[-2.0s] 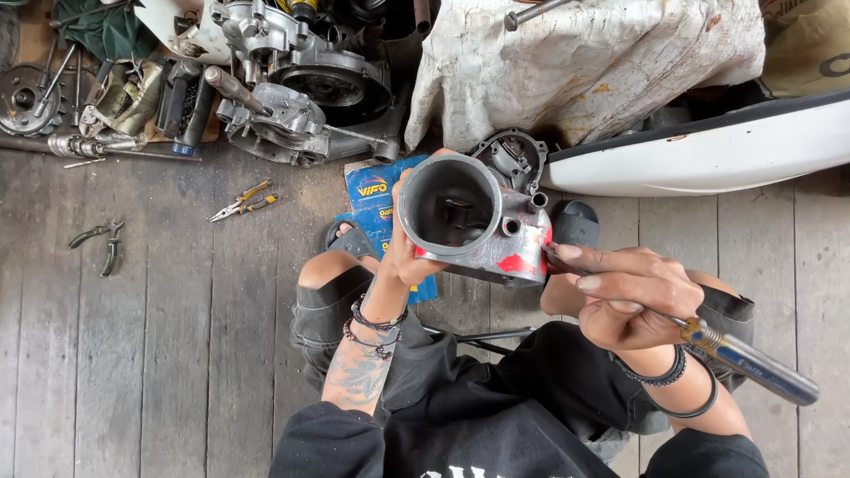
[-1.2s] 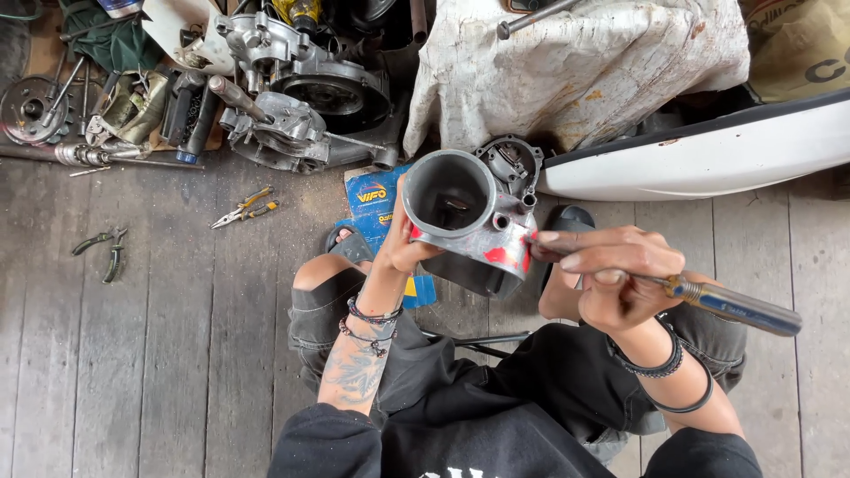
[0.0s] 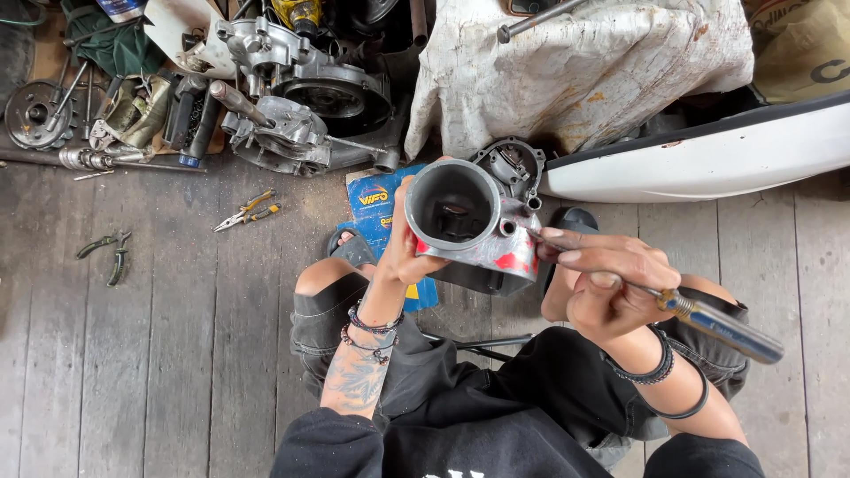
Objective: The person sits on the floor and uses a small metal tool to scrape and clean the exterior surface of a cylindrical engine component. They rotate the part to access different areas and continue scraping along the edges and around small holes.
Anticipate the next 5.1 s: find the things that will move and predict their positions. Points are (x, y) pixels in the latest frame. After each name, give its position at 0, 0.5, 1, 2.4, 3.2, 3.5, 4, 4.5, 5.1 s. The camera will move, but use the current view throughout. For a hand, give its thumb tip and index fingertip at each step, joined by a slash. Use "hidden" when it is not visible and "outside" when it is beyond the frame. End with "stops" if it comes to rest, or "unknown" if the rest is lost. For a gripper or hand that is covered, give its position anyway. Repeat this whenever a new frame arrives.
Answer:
screwdriver with blue and amber handle: (660, 296) (663, 287) (666, 288) (670, 306) (682, 293) (672, 298) (680, 288) (669, 290) (682, 295)
left hand: (452, 255)/(452, 188) (463, 254)/(455, 169) (451, 251)/(469, 192) (475, 259)/(482, 195) (476, 262)/(479, 194) (477, 268)/(479, 198) (482, 261)/(483, 188) (479, 259)/(476, 190) (480, 254)/(482, 188)
right hand: (607, 285)/(570, 267) (613, 277)/(570, 264) (618, 264)/(577, 261) (625, 278)/(609, 262) (627, 274)/(595, 265) (620, 267)/(598, 257) (631, 275)/(584, 262) (617, 275)/(579, 262) (630, 272)/(599, 261)

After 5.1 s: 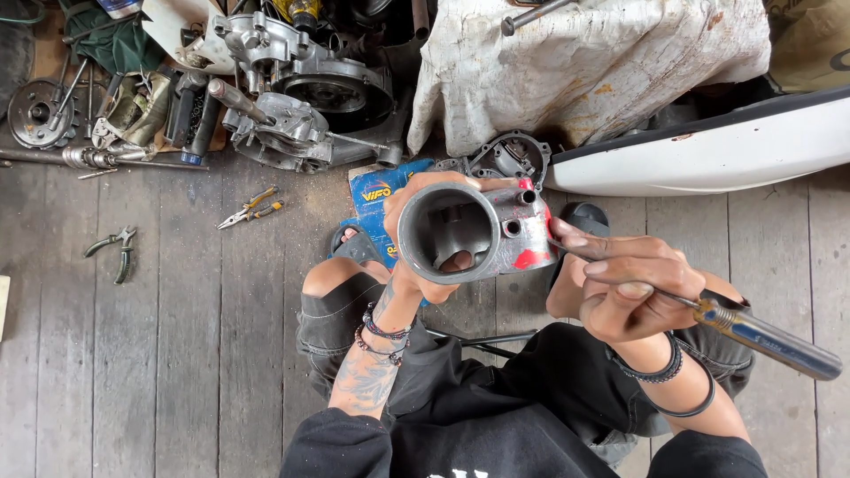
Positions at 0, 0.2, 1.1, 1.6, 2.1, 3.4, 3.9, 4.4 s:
grey metal engine part with red paint: (478, 232) (481, 239) (479, 242) (478, 238) (476, 236) (485, 234) (481, 300) outside
screwdriver with blue and amber handle: (696, 307) (684, 303) (688, 310) (701, 304) (692, 289) (686, 218) (775, 314) outside
left hand: (485, 264)/(487, 194) (483, 266)/(488, 196) (466, 269)/(481, 207) (459, 268)/(482, 208) (456, 263)/(470, 207) (494, 264)/(460, 201) (468, 342)/(468, 258) outside
right hand: (642, 283)/(608, 269) (635, 274)/(602, 268) (634, 295)/(594, 282) (643, 285)/(599, 278) (642, 275)/(601, 271) (642, 201)/(581, 194) (731, 284)/(690, 244) outside/(697, 446)

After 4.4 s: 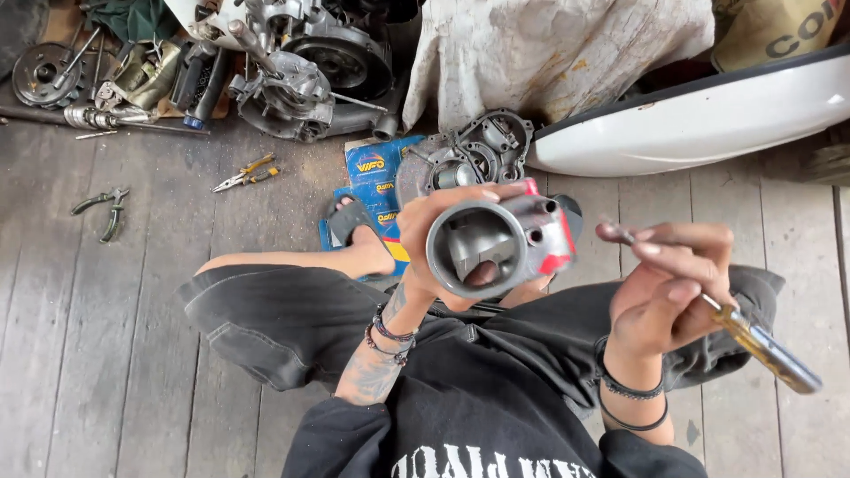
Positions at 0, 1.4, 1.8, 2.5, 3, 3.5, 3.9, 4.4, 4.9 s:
grey metal engine part with red paint: (502, 243) (499, 191) (480, 179) (475, 199) (492, 215) (495, 216) (485, 219) (493, 219) (494, 210)
screwdriver with blue and amber handle: (717, 308) (639, 249) (684, 238) (691, 222) (650, 329) (629, 310) (650, 311) (636, 310) (678, 295)
left hand: (548, 274)/(490, 255) (491, 203)/(493, 160) (476, 181)/(471, 151) (468, 212)/(462, 170) (487, 239)/(470, 200) (503, 242)/(485, 207) (476, 240)/(468, 201) (485, 233)/(480, 197) (485, 217)/(486, 186)
right hand: (692, 285)/(647, 246) (597, 212)/(565, 210) (639, 217)/(608, 209) (645, 206)/(609, 206) (608, 301)/(585, 281) (583, 277)/(560, 259) (600, 287)/(575, 275) (591, 271)/(566, 262) (639, 279)/(601, 264)

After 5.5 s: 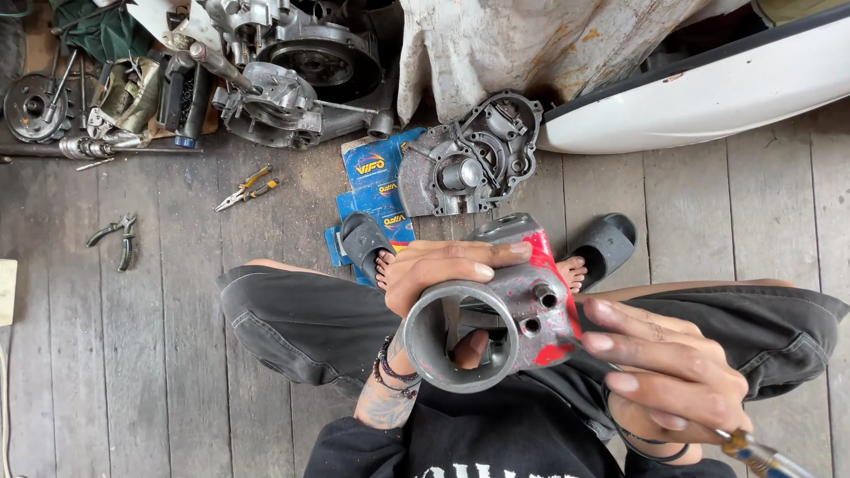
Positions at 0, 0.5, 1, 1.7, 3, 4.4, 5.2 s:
grey metal engine part with red paint: (497, 308) (492, 296) (490, 291) (473, 295) (471, 298) (468, 302) (466, 305)
screwdriver with blue and amber handle: (724, 434) (661, 428) (687, 394) (694, 390) (678, 375) (658, 370) (667, 375)
left hand: (483, 330)/(481, 276) (487, 320)/(479, 266) (483, 313)/(476, 258) (467, 316)/(459, 257) (464, 316)/(463, 260) (467, 324)/(449, 274) (463, 335)/(451, 282)
right hand: (676, 419)/(616, 377) (583, 359)/(576, 345) (627, 352)/(593, 328) (638, 355)/(597, 334) (621, 347)/(583, 333) (595, 339)/(561, 318) (611, 352)/(573, 330)

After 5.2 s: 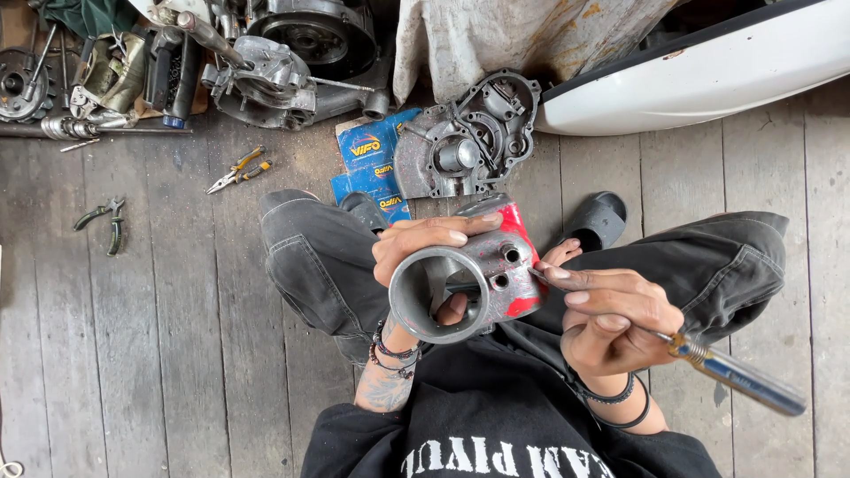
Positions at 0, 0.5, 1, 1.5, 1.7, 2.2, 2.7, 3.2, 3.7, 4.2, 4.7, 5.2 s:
grey metal engine part with red paint: (470, 272) (469, 275) (466, 273) (474, 273) (468, 271) (472, 266) (469, 264) (473, 264) (472, 264) (472, 266) (478, 265) (486, 262)
screwdriver with blue and amber handle: (669, 340) (676, 335) (674, 325) (665, 336) (672, 322) (673, 325) (686, 328) (679, 317) (678, 331) (680, 324) (678, 351) (682, 358)
left hand: (468, 301)/(455, 250) (466, 301)/(462, 245) (462, 297)/(467, 236) (479, 298)/(475, 239) (467, 293)/(466, 232) (478, 295)/(480, 229) (463, 281)/(479, 229) (471, 290)/(476, 223) (475, 292)/(475, 221) (480, 287)/(471, 225) (483, 286)/(470, 233) (491, 287)/(476, 239)
right hand: (615, 318)/(576, 299) (613, 310)/(576, 297) (614, 308)/(594, 281) (603, 315)/(572, 295) (608, 308)/(569, 293) (615, 305)/(580, 289) (625, 315)/(574, 307) (618, 316)/(581, 289) (617, 320)/(582, 291) (626, 319)/(580, 295) (604, 331)/(568, 303) (612, 335)/(576, 305)

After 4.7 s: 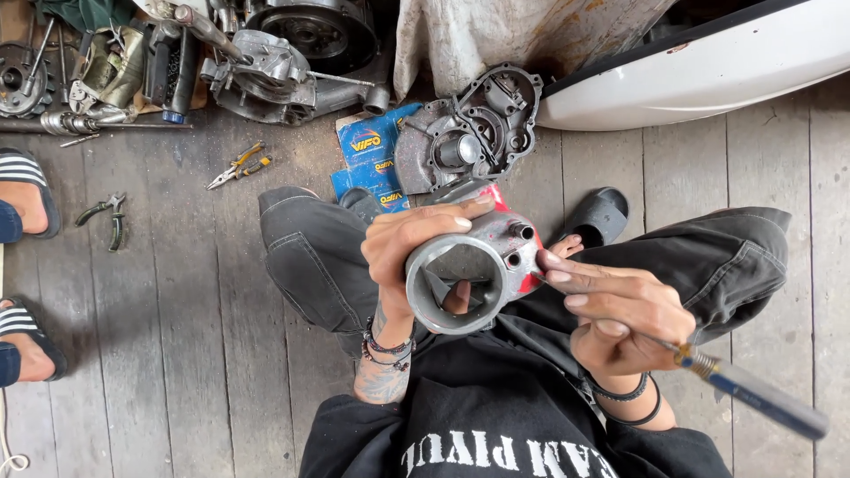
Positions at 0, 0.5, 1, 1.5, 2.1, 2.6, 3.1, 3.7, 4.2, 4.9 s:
screwdriver with blue and amber handle: (680, 351) (684, 357) (665, 358) (667, 371) (684, 341) (671, 352) (670, 341) (676, 323) (677, 329) (668, 334)
left hand: (484, 283)/(470, 230) (491, 285)/(476, 237) (489, 291)/(475, 241) (487, 293)/(473, 242) (491, 296)/(480, 246) (492, 295)/(481, 246) (478, 292)/(462, 239) (489, 297)/(472, 240) stops
right hand: (605, 330)/(569, 301) (613, 334)/(577, 303) (603, 332)/(572, 298) (610, 343)/(573, 306) (628, 322)/(586, 296) (616, 326)/(580, 298) (615, 320)/(579, 295) (628, 305)/(581, 286) (624, 309)/(576, 291) (613, 311)/(573, 288)

